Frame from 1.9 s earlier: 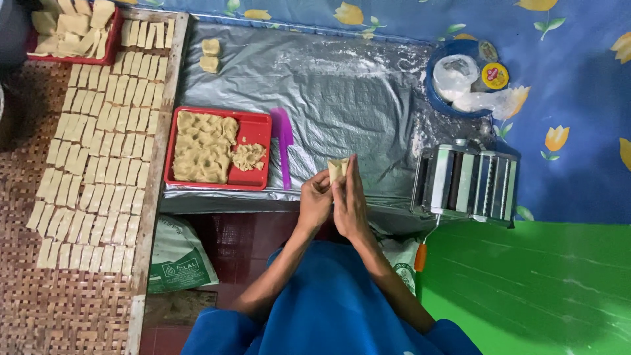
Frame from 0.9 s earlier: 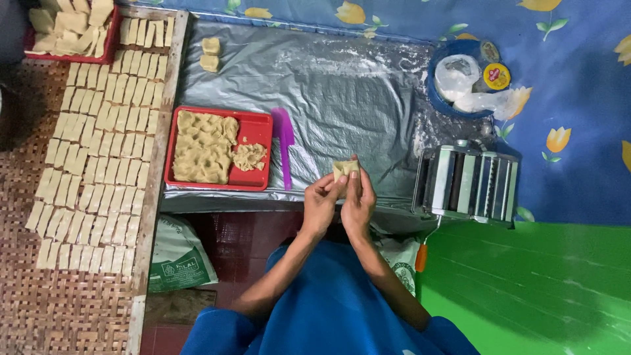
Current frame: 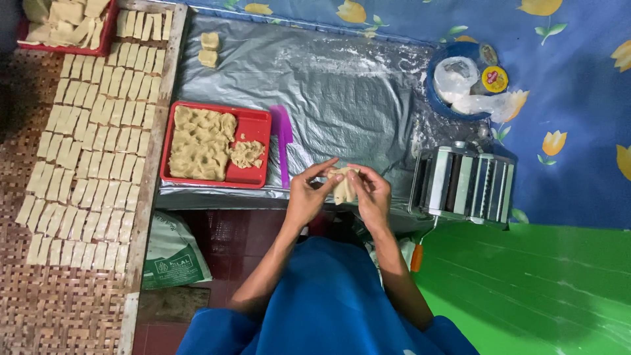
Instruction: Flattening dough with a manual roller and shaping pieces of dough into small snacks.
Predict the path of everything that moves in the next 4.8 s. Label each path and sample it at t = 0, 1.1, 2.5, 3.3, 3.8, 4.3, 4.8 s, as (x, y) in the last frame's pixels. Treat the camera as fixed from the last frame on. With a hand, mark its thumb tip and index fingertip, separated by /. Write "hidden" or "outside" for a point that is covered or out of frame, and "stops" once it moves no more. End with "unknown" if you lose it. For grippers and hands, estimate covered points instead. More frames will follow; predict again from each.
piece of pale dough: (343, 184) (340, 175) (337, 173) (343, 175) (342, 180) (343, 186) (346, 187)
left hand: (341, 178)/(338, 161) (331, 171)/(332, 164) (342, 180)/(339, 170) (342, 178)/(342, 176) (338, 173)/(339, 170) (341, 177)/(344, 170) (349, 184)/(349, 171)
right hand: (351, 174)/(349, 166) (347, 174)/(347, 170) (346, 185)/(350, 185) (352, 178)/(352, 172) (351, 178)/(350, 171) (351, 180)/(350, 175) (356, 173)/(354, 166)

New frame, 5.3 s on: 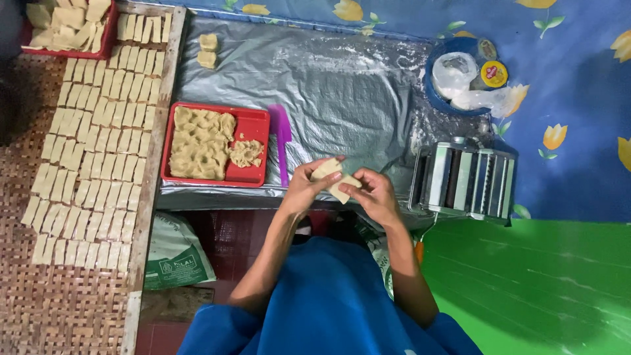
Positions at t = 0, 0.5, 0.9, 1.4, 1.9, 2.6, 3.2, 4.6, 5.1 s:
piece of pale dough: (336, 179) (341, 179) (341, 177) (341, 170) (344, 170) (347, 168) (345, 168) (337, 184) (338, 175)
left hand: (337, 175)/(337, 158) (342, 173)/(344, 168) (342, 172)/(342, 169) (341, 172)/(335, 164) (345, 174)/(343, 163) (338, 169)/(339, 165) (328, 165)/(334, 167) (336, 167)/(339, 161) (330, 165)/(331, 160)
right hand: (342, 188)/(347, 187) (351, 176)/(351, 179) (355, 171)/(354, 175) (352, 174)/(356, 173) (352, 171)/(351, 166) (348, 169)/(351, 161) (354, 164)/(351, 160) (346, 170)/(348, 161) (357, 172)/(352, 167)

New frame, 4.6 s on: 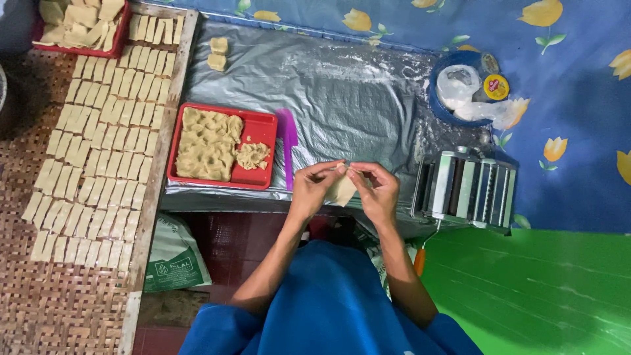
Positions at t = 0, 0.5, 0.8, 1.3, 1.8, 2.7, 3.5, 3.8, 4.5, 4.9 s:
piece of pale dough: (342, 186) (343, 177) (346, 176) (346, 178) (349, 173) (343, 173) (362, 182) (366, 184) (377, 180) (373, 185)
left hand: (341, 170)/(344, 163) (335, 167)/(337, 162) (342, 169)/(342, 161) (341, 170)/(344, 166) (346, 174)/(347, 164) (347, 187)/(338, 166) (343, 171)/(349, 174) (343, 180)/(350, 176) (364, 192)/(357, 168) (369, 186)/(368, 178)
right hand: (351, 173)/(353, 164) (361, 175)/(357, 170) (360, 174)/(359, 168) (354, 173)/(352, 166) (366, 165)/(360, 159) (359, 168)/(357, 162) (385, 172)/(378, 171) (393, 173)/(384, 174) (404, 173)/(396, 174) (390, 181)/(391, 181)

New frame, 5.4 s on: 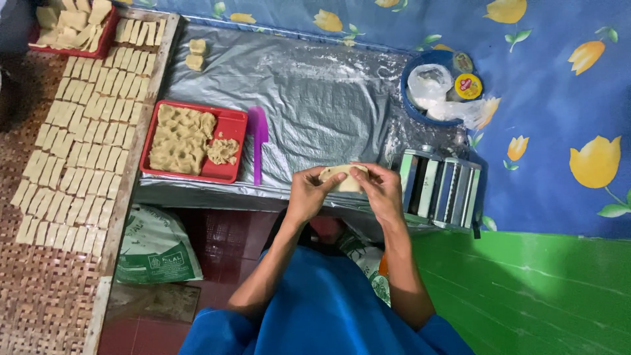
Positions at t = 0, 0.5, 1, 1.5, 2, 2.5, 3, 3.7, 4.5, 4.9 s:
piece of pale dough: (343, 177) (347, 173) (349, 172) (352, 164) (349, 158) (350, 154) (353, 157) (370, 176) (371, 200) (387, 224)
left hand: (343, 176)/(344, 173) (347, 178)/(345, 171) (349, 175)/(347, 170) (353, 168)/(351, 162) (344, 158)/(345, 153) (346, 159)/(346, 148) (348, 159)/(350, 153) (352, 182)/(361, 155) (361, 210)/(364, 183) (377, 222)/(388, 218)
right hand: (353, 172)/(352, 163) (355, 179)/(356, 159) (357, 177)/(359, 160) (360, 169)/(365, 152) (358, 167)/(362, 152) (356, 169)/(365, 147) (365, 164)/(366, 161) (370, 187)/(378, 170) (376, 213)/(379, 195) (413, 219)/(396, 206)

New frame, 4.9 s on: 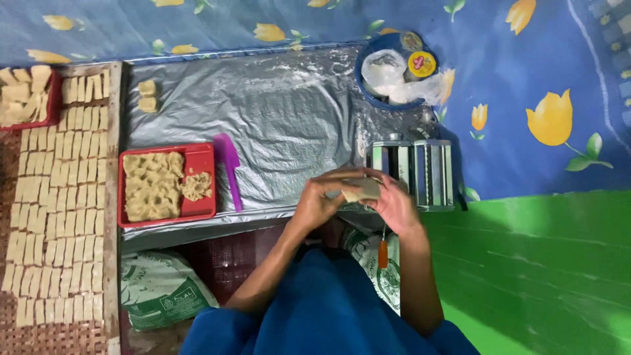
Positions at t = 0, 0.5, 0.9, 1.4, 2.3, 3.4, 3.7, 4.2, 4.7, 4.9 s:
piece of pale dough: (361, 190) (375, 190) (396, 187) (407, 152) (400, 147) (391, 154) stops
pasta roller crank with orange grip: (383, 252) (383, 252) (383, 252) (383, 252) (383, 252) (336, 223) (341, 224) (392, 236) (403, 230) (404, 225)
left hand: (351, 190)/(359, 184) (350, 183)/(367, 164) (384, 174)/(389, 167) (376, 149)/(379, 145) (401, 144)/(407, 141) (401, 142)/(408, 141) (403, 137)/(413, 130) (354, 153)/(368, 155) (362, 153)/(371, 157) (365, 154)/(372, 154)
right hand: (384, 179)/(366, 172) (383, 186)/(391, 172) (403, 180)/(406, 173) (414, 141)/(416, 136) (422, 178)/(428, 176) (326, 217)/(329, 235) (330, 220)/(336, 237) (379, 228)/(384, 247) (394, 219)/(392, 233) (392, 219)/(396, 227)

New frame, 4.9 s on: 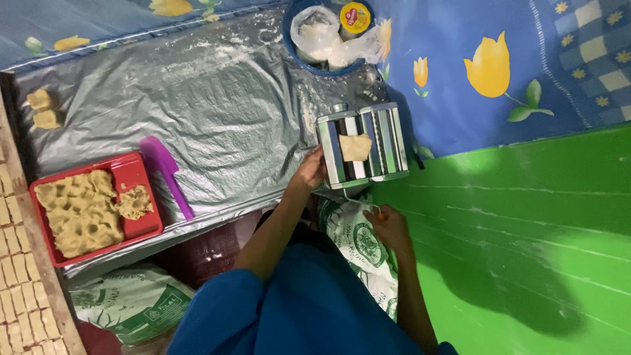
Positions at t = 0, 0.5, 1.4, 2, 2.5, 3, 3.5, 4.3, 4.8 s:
piece of pale dough: (355, 148) (355, 148) (353, 155) (337, 158) (325, 154) (329, 154) (337, 150) (338, 147) (321, 150)
pasta roller crank with orange grip: (381, 214) (378, 211) (324, 229) (344, 250) (395, 220) (334, 221) (377, 223) (348, 206) (390, 225)
left hand: (327, 145)/(334, 143) (327, 149)/(333, 145) (324, 145)/(330, 144) (320, 154)/(325, 151) (312, 151)/(317, 149) (317, 155)/(321, 153) (319, 159)/(323, 157) (316, 158)/(322, 151) (295, 164)/(301, 157)
right hand: (367, 213)/(373, 220) (378, 202)/(391, 198) (317, 223)/(316, 238) (327, 241)/(335, 259) (390, 213)/(393, 227) (326, 221)/(328, 234) (370, 216)/(370, 243) (347, 209)/(348, 219) (379, 205)/(377, 220)

